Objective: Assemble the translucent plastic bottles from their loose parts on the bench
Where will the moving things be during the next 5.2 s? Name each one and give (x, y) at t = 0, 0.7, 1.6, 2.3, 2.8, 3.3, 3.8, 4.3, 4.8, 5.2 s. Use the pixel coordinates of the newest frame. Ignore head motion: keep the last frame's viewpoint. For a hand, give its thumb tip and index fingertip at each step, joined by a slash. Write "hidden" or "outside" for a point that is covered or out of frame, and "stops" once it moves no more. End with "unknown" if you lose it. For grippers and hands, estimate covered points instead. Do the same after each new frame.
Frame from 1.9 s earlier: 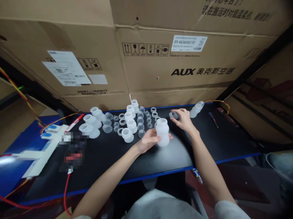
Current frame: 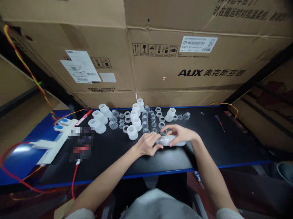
translucent bottle body: (174, 141) (194, 122) (179, 142) (202, 129) (184, 147) (190, 151) (224, 134) (209, 115) stops
clear dome cap: (160, 141) (158, 138) (167, 133) (184, 125) (194, 121) stops
clear bottle nipple: hidden (183, 122) hidden (191, 121) (167, 146) (175, 154) (181, 188) (182, 132) (184, 126) (185, 122)
translucent screw ring: hidden (187, 122) hidden (193, 123) (170, 146) (177, 153) (220, 129) (213, 110) (210, 111) (209, 110)
left hand: (163, 145)/(162, 138) (156, 133)/(154, 146) (162, 141)/(165, 130) (164, 142)/(167, 138) (168, 149)/(165, 147) (174, 154)/(170, 160) (174, 181)/(169, 191) (178, 135)/(177, 133) (181, 125)/(185, 116) (180, 143)/(182, 139)
right hand: (171, 147)/(161, 133) (184, 126)/(185, 117) (181, 151)/(171, 141) (192, 127)/(189, 119) (172, 150)/(168, 151) (183, 156)/(173, 155) (222, 122)/(197, 120) (217, 109)/(215, 106) (207, 109)/(212, 110) (219, 110)/(218, 105)

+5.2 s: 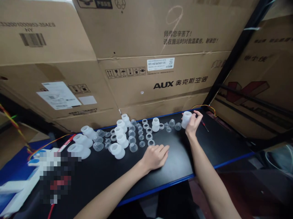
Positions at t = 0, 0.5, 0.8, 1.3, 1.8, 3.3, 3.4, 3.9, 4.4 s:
translucent bottle body: (186, 120) (159, 141) (155, 140) (155, 136) (165, 127) (155, 130) stops
translucent screw ring: (187, 114) (155, 141) (150, 142) (142, 142) (148, 139) (165, 132) (164, 132) (163, 132) (163, 130)
left hand: (166, 152)/(168, 147) (153, 148)/(148, 134) (153, 145)/(150, 137) (141, 142)/(144, 143) (149, 143)/(145, 137) (152, 145)/(154, 143) stops
right hand: (194, 113)/(195, 108) (159, 132)/(150, 134) (153, 143)/(147, 129) (152, 140)/(151, 127) (159, 126)/(160, 121) (164, 130)/(167, 132) (163, 130)/(166, 131) (162, 135)/(167, 136) (164, 132)/(166, 133)

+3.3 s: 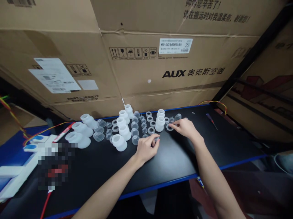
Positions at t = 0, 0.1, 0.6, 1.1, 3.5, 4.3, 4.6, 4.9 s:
clear dome cap: (185, 121) (185, 121) (185, 121) (185, 121) (185, 121) (184, 119) (188, 114) hidden
left hand: (157, 139)/(159, 137) (157, 140)/(159, 139) (157, 140)/(158, 139) (157, 141)/(158, 138) (159, 151)/(159, 147) (155, 153)/(161, 151) (155, 150)/(159, 149) (155, 150)/(159, 149)
right hand: (170, 125)/(172, 127) (169, 125)/(171, 126) (168, 130)/(172, 131) (169, 127)/(171, 127) (132, 140)/(132, 136) (184, 118)/(186, 113) (185, 113)/(187, 110) (174, 116)/(175, 117)

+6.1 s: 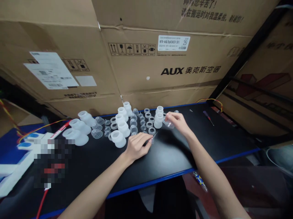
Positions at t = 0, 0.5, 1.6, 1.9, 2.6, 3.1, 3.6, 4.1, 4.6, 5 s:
clear bottle nipple: (153, 137) (152, 139) (150, 136) (150, 139) (149, 143) (148, 142) (146, 136) (146, 135) (151, 132) (164, 113)
translucent screw ring: (166, 120) (166, 120) (152, 137) (152, 139) (151, 143) (149, 143) (147, 137) (145, 138) (152, 134) (163, 115)
left hand: (150, 138)/(153, 137) (151, 137)/(149, 141) (150, 135)/(146, 135) (149, 137)/(150, 134) (151, 139)/(150, 139) (151, 140)/(148, 139) (148, 137)/(146, 134) (147, 135)/(144, 136) (150, 138)/(148, 133) (151, 136)/(152, 133)
right hand: (165, 114)/(165, 122) (172, 118)/(171, 115) (153, 143)/(148, 134) (153, 146)/(147, 137) (151, 150)/(146, 142) (149, 151)/(145, 142) (147, 142)/(147, 133) (146, 144)/(144, 130) (152, 133)/(150, 130) (166, 116)/(164, 113)

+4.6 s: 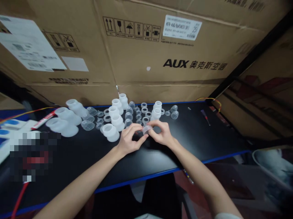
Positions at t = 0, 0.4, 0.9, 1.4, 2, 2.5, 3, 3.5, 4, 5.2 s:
translucent bottle body: (156, 115) (156, 115) (156, 115) (156, 115) (156, 115) (154, 121) (148, 122) (143, 124) (145, 122) (144, 122)
clear bottle nipple: (146, 128) (162, 109) (162, 105) (158, 108) (158, 110) (158, 111) (160, 112) (161, 117) stops
translucent screw ring: (147, 130) (161, 112) (162, 108) (158, 111) (157, 112) (157, 113) (158, 114) (157, 118) stops
left hand: (145, 135)/(143, 130) (146, 133)/(148, 130) (147, 134)/(149, 135) (147, 135)/(149, 135) (148, 136)/(150, 130) (148, 135)/(149, 130) (144, 132)/(142, 123) (133, 123)/(140, 123) (138, 125)/(138, 118) (139, 127)/(138, 117)
right hand: (147, 129)/(146, 126) (163, 113)/(162, 109) (161, 114)/(159, 107) (158, 115)/(155, 109) (157, 115)/(156, 113) (155, 118)/(160, 115) (158, 118)/(161, 107) (155, 126)/(157, 113) (156, 123)/(156, 114) (159, 124)/(158, 108)

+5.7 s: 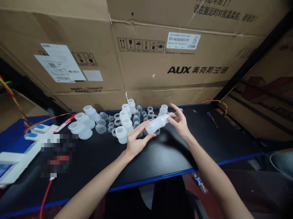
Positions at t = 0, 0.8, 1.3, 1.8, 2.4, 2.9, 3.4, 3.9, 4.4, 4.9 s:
translucent bottle body: (156, 124) (155, 123) (155, 126) (168, 137) (190, 113) (195, 110) stops
clear dome cap: hidden (178, 109) (169, 117) (162, 122) (196, 106) (200, 103) stops
translucent screw ring: hidden hidden hidden (169, 114) (169, 114) (169, 114) (169, 114) (169, 114) (169, 115) (157, 132)
clear bottle nipple: hidden hidden hidden (174, 115) (174, 115) (174, 115) (174, 115) (173, 116) (172, 117) (161, 133)
left hand: (154, 134)/(149, 123) (152, 131)/(146, 121) (154, 134)/(149, 124) (168, 150)/(164, 141) (158, 140)/(159, 136) (157, 140)/(158, 138) (158, 141)/(158, 139) (158, 142)/(159, 140) (157, 142)/(159, 141) (157, 136)/(159, 127)
right hand: (167, 117)/(169, 103) (182, 106)/(181, 102) (170, 119)/(167, 113) (164, 123)/(157, 118) (193, 105)/(198, 103) (186, 108)/(186, 105) (174, 115)/(174, 114) (174, 115)/(170, 114) (169, 118)/(170, 117) (160, 134)/(163, 135)

